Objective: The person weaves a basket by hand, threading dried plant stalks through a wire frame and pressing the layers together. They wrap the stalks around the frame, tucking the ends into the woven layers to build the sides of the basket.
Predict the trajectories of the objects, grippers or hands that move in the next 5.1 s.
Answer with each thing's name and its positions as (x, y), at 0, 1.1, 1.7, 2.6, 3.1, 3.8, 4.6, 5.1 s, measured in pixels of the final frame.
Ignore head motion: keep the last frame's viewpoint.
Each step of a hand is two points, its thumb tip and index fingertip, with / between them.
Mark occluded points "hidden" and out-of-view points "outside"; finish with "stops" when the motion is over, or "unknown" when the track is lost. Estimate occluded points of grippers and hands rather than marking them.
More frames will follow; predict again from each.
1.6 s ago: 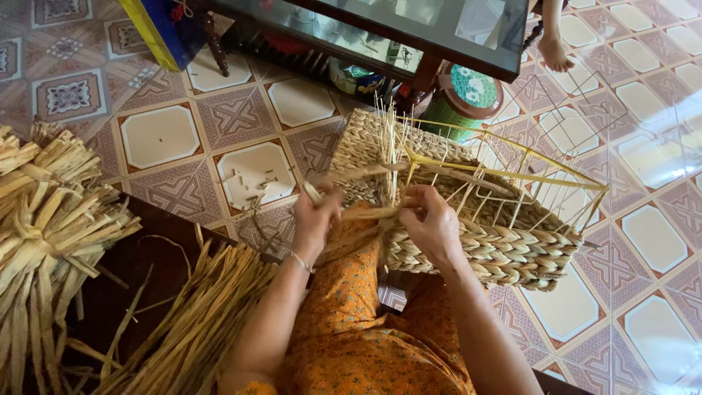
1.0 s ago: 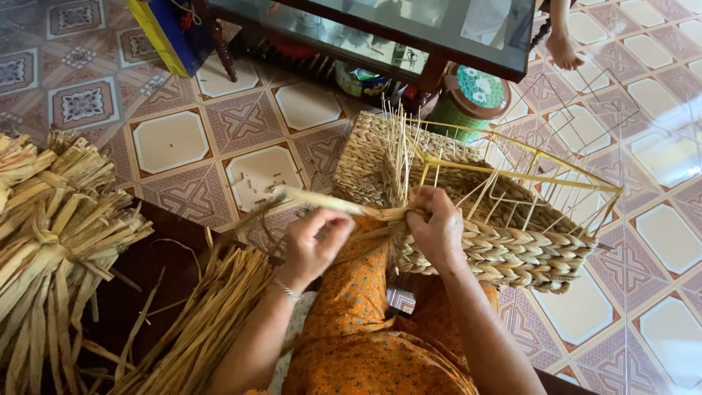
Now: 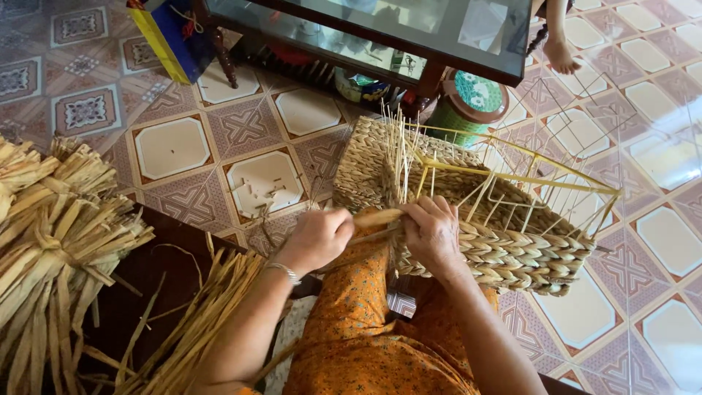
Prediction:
half-woven basket on yellow wire frame: (499, 225) (497, 228) (497, 229) (498, 225) (495, 223) (445, 169) (426, 186) (418, 189)
long dried plant stalk: (356, 221) (395, 227) (328, 249) (368, 216) (389, 194) (493, 198) (426, 261) (452, 289)
left hand: (352, 227)/(348, 236) (397, 244)/(394, 215) (397, 225)/(393, 226) (382, 244)/(378, 239) (383, 184)/(389, 181) (319, 157)/(321, 151) (328, 201)/(299, 194) (466, 227)/(473, 225)
right hand: (406, 215)/(402, 208) (401, 216)/(403, 214) (402, 218)/(403, 222) (415, 214)/(414, 195) (409, 214)/(413, 210) (602, 179)/(598, 161) (531, 214)/(533, 210) (523, 216)/(519, 216)

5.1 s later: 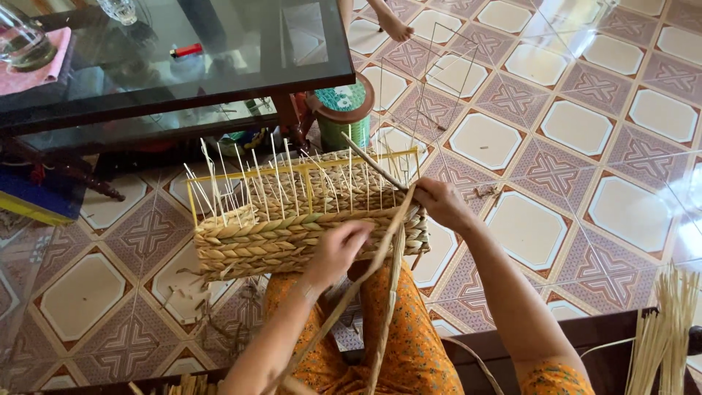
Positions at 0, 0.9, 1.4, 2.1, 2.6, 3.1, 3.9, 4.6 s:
long dried plant stalk: (389, 296) (399, 296) (397, 298) (301, 186) (252, 172) (284, 232) (282, 246) (289, 212)
left hand: (365, 236)/(372, 230) (354, 207)/(362, 191) (356, 239)/(350, 240) (372, 199)/(371, 188) (388, 207)/(390, 218) (342, 209)/(341, 205) (334, 205)/(339, 203) (373, 206)/(374, 213)
right hand: (415, 192)/(414, 193) (405, 204)/(400, 201) (408, 192)/(407, 193) (402, 207)/(397, 200) (404, 201)/(401, 199) (398, 200)/(396, 202) (384, 213)/(379, 205) (391, 204)/(389, 205)

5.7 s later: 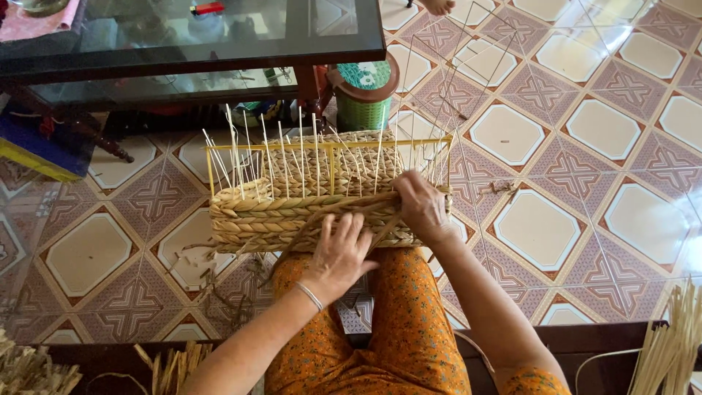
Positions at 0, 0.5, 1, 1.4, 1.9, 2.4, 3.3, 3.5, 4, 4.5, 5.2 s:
long dried plant stalk: (324, 219) (274, 126) (266, 144) (296, 210) (287, 230) (289, 230) (286, 217) (292, 215) (321, 206) (294, 219) (293, 213)
left hand: (371, 252)/(365, 234) (381, 201)/(381, 197) (385, 198)/(384, 210) (336, 192)/(337, 189) (379, 228)/(355, 209) (366, 183)/(369, 175) (367, 218)/(369, 201) (337, 199)/(335, 198) (342, 206)/(339, 205) (290, 221)/(286, 227) (330, 241)/(330, 235)
right hand: (393, 189)/(396, 183) (400, 197)/(396, 194) (402, 192)/(398, 190) (394, 193)/(392, 192) (390, 186)/(389, 180) (385, 196)/(386, 196) (383, 198)/(381, 199) (382, 195)/(384, 196) (390, 193)/(391, 185) (387, 190)/(394, 177) (388, 206)/(374, 194)

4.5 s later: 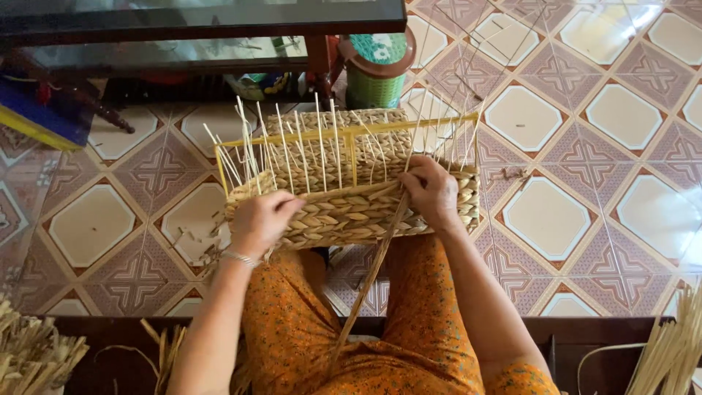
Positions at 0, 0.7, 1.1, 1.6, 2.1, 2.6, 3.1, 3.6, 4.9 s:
left hand: (303, 201)/(299, 206) (342, 222)/(343, 217) (380, 179)/(379, 180) (388, 199)/(387, 205) (332, 204)/(328, 201) (264, 188)/(262, 181) (332, 216)/(324, 214) (314, 175)/(314, 170) (317, 185)/(317, 187)
right hand: (403, 175)/(412, 161) (404, 191)/(390, 178) (405, 184)/(400, 178) (389, 179)/(387, 179) (388, 183)/(392, 180) (392, 179)/(396, 173) (382, 177)/(378, 180) (378, 188)/(377, 183) (374, 179)/(374, 180)

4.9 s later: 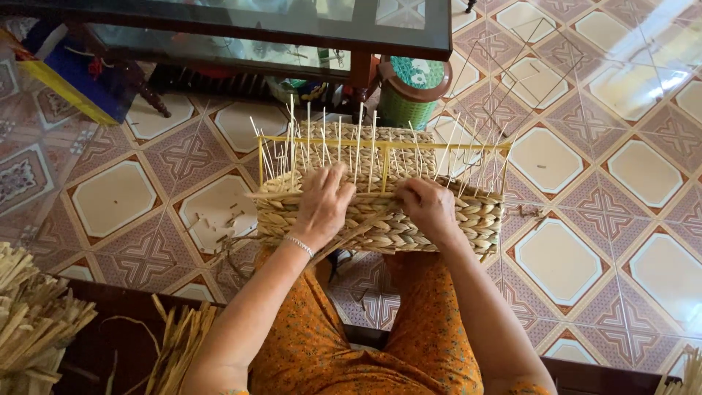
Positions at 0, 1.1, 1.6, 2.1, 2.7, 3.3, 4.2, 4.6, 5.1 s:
half-woven basket on yellow wire frame: (381, 203) (390, 202) (388, 204) (387, 197) (392, 198) (394, 197) (402, 201) stops
left hand: (344, 187)/(344, 189) (284, 200)/(284, 195) (278, 197)/(281, 188) (342, 198)/(335, 191) (326, 199)/(321, 196) (322, 203)/(318, 200) (195, 328)/(179, 318) (193, 331)/(185, 330) (172, 311)/(172, 300)
right hand: (400, 189)/(400, 190) (505, 211)/(510, 198) (502, 209)/(503, 204) (503, 203)/(502, 201) (485, 200)/(489, 194) (417, 193)/(417, 187) (420, 190)/(425, 187) stops

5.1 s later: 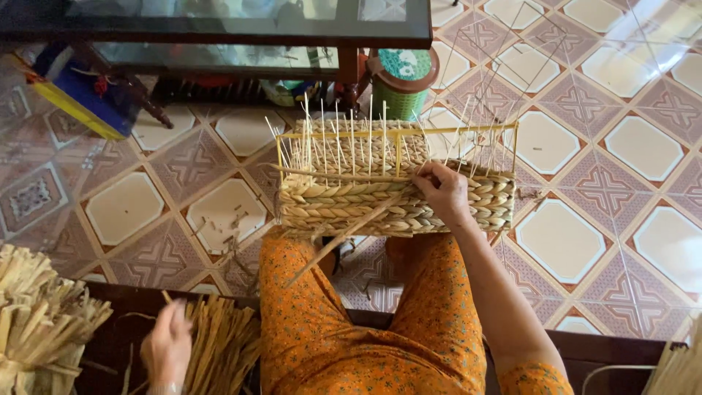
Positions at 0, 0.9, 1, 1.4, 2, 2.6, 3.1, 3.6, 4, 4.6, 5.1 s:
long dried plant stalk: (170, 324) (316, 192) (316, 192) (305, 194) (307, 216) (291, 234) (295, 230) (293, 244) (295, 245) (302, 258) (314, 248)
left hand: (181, 310)/(180, 301) (411, 186)/(412, 184) (409, 182)/(410, 184) (367, 218)/(367, 210) (392, 169)/(396, 166) (392, 171)/(391, 164) (372, 174)/(375, 154) (381, 186)/(381, 177) (377, 182)/(372, 186) (364, 210)/(364, 215) (338, 200)/(313, 179)
right hand: (415, 179)/(419, 175) (420, 195)/(423, 190) (421, 190)/(424, 188) (420, 172)/(419, 165) (413, 169)/(414, 156) (400, 178)/(404, 167) (401, 177)/(404, 170) (398, 180)/(398, 175) (388, 178)/(398, 178) (392, 176)/(397, 173) (396, 181)/(409, 169)

